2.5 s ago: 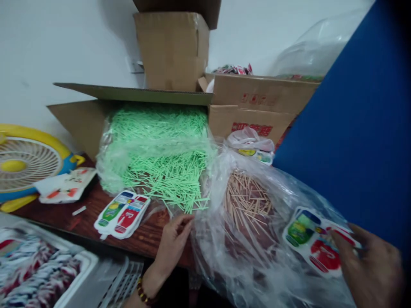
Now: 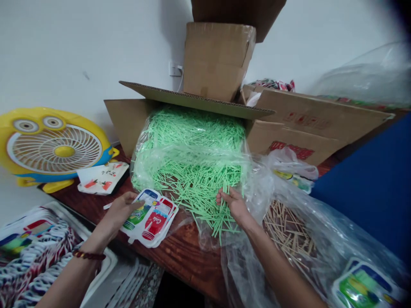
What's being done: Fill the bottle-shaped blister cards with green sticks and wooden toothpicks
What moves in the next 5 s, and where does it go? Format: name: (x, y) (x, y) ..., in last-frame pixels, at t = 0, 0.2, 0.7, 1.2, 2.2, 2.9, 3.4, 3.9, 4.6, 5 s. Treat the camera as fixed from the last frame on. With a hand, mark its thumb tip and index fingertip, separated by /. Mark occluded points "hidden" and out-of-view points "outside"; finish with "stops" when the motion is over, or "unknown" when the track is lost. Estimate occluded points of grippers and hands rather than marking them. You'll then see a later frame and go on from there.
bottle-shaped blister card: (149, 216) (147, 216) (151, 214) (153, 224) (203, 299) (201, 294) (220, 304) outside (238, 298) (239, 288)
bunch of green sticks: (224, 193) (227, 203) (226, 227) (237, 207) hidden (236, 228) (253, 235) (253, 251) (240, 256) hidden
left hand: (149, 202)/(142, 201) (147, 204)/(143, 199) (147, 203)/(146, 196) (154, 214)/(152, 211) (203, 273)/(199, 279) (197, 267)/(196, 271) (217, 271)/(214, 283) (227, 271)/(224, 287) (234, 262)/(234, 268) (232, 253)/(234, 262)
right hand: (220, 192)/(219, 192) (223, 208)/(221, 207) (223, 227)/(220, 228) (231, 209)/(232, 211) (230, 211)/(224, 211) (232, 227)/(228, 229) (254, 229)/(250, 225) (255, 246)/(248, 241) (250, 267)/(238, 233) (255, 262)/(240, 248)

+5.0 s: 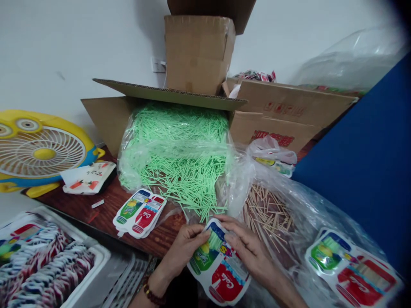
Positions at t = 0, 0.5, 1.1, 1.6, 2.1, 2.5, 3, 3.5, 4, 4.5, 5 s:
bottle-shaped blister card: (217, 262) (218, 252) (218, 246) (217, 255) (221, 267) (219, 267) (218, 260) (209, 243) (196, 234) (205, 239) (205, 253)
single green stick: hidden hidden hidden hidden hidden hidden (226, 217) (229, 209) hidden hidden hidden
left hand: (210, 233)/(214, 241) (212, 234)/(216, 236) (214, 241)/(216, 241) (213, 246)/(214, 248) (219, 253)/(220, 252) (219, 255)/(220, 254) (216, 253)/(218, 249) (206, 239)/(207, 232) (191, 229)/(194, 223) (196, 232)/(201, 225) (203, 248)/(207, 238)
right hand: (228, 236)/(216, 227) (223, 230)/(217, 236) (221, 216)/(222, 229) (215, 227)/(209, 231) (221, 228)/(217, 234) (220, 229)/(218, 234) (234, 208)/(234, 212) (238, 200)/(239, 204) (217, 199)/(215, 195) (214, 216)/(219, 220) (215, 227)/(219, 230)

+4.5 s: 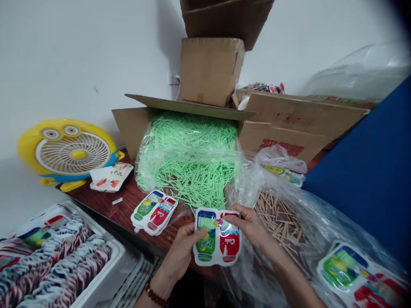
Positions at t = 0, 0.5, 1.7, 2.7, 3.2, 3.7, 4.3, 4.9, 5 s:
bottle-shaped blister card: (217, 237) (218, 249) (220, 287) (222, 288) (226, 294) (228, 305) outside stops
single green stick: hidden hidden hidden (229, 234) (222, 239) (218, 240) hidden hidden hidden
left hand: (209, 229)/(213, 224) (216, 244)/(219, 236) (212, 271)/(216, 279) (210, 272)/(216, 274) (212, 277)/(219, 278) (214, 280)/(220, 284) (216, 284)/(221, 287) (219, 288)/(224, 291) (219, 289)/(225, 291)
right hand: (226, 217)/(230, 220) (227, 226)/(230, 230) (229, 207)/(225, 210) (243, 223)/(243, 226) (229, 227)/(231, 232) (222, 231)/(224, 237) (222, 248)/(219, 247) (224, 254)/(211, 251) (222, 253)/(211, 256)

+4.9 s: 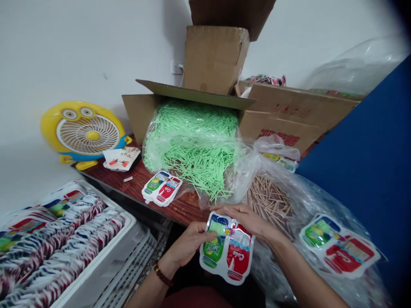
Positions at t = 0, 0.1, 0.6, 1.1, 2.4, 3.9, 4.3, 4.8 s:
bottle-shaped blister card: (227, 247) (227, 247) (223, 243) (220, 242) (232, 251) (242, 251) (238, 249) (234, 250)
left hand: (219, 235)/(222, 239) (219, 235)/(223, 239) (218, 230)/(221, 232) (218, 230)/(220, 230) (241, 244)/(232, 243) (250, 250)/(242, 255) (246, 248)/(238, 253) (243, 246)/(237, 251)
right hand: (223, 210)/(213, 212) (221, 211)/(212, 216) (224, 213)/(225, 227) (223, 213)/(228, 228) (238, 238)/(240, 240) (279, 206)/(274, 205) (270, 196)/(270, 199) (267, 200)/(264, 198)

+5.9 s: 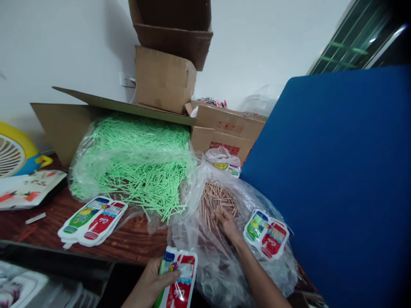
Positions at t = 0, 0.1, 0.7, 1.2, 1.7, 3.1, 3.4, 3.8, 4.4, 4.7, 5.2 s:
bottle-shaped blister card: (176, 279) (175, 279) (176, 280) (171, 283) (175, 287) (186, 293) (186, 291) (186, 292) (182, 275) (177, 277) (179, 280)
bunch of wooden toothpicks: (220, 212) (219, 210) (222, 211) (217, 215) (216, 228) (203, 257) (203, 256) (202, 257) (219, 225) (196, 236) (194, 240)
left hand: (182, 270)/(181, 277) (181, 270)/(180, 276) (183, 271)/(181, 278) (181, 271)/(181, 275) (182, 271)/(182, 280) (192, 290)/(198, 292) (192, 290)/(198, 292) (191, 290)/(196, 291) (186, 265)/(186, 244) (185, 261)/(184, 267) (186, 265)/(184, 271)
right hand: (216, 212)/(214, 213) (217, 210)/(214, 211) (218, 210)/(216, 214) (213, 210)/(214, 213) (215, 227)/(211, 230) (196, 261)/(197, 270) (198, 260)/(197, 270) (196, 262)/(197, 272) (213, 226)/(208, 229) (194, 241)/(192, 249) (193, 245)/(195, 252)

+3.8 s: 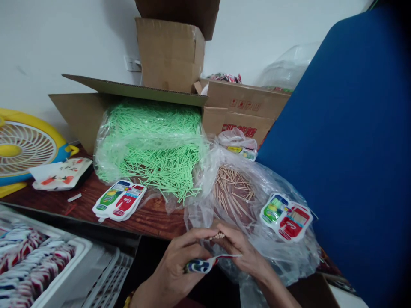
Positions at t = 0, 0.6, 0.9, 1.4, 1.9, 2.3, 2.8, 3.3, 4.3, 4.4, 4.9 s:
bottle-shaped blister card: (204, 264) (200, 250) (195, 251) (197, 253) (201, 257) (201, 257) (202, 256) (200, 247) (201, 238) (200, 238) (199, 231)
bunch of wooden toothpicks: (218, 235) (235, 207) (212, 216) (210, 220) (218, 218) (225, 218) (224, 220) (208, 226) (212, 230) (211, 231) (210, 222)
left hand: (209, 263)/(214, 265) (203, 241)/(202, 223) (202, 238)/(201, 243) (203, 241)/(201, 246) (205, 246)/(203, 251) (206, 246)/(205, 248) (206, 245)/(207, 246) (207, 234)/(210, 235) (206, 230)/(208, 229) (206, 229)/(207, 229) (201, 224)/(199, 216)
right hand: (212, 239)/(214, 248) (229, 208)/(224, 210) (210, 221)/(209, 227) (209, 224)/(211, 231) unknown

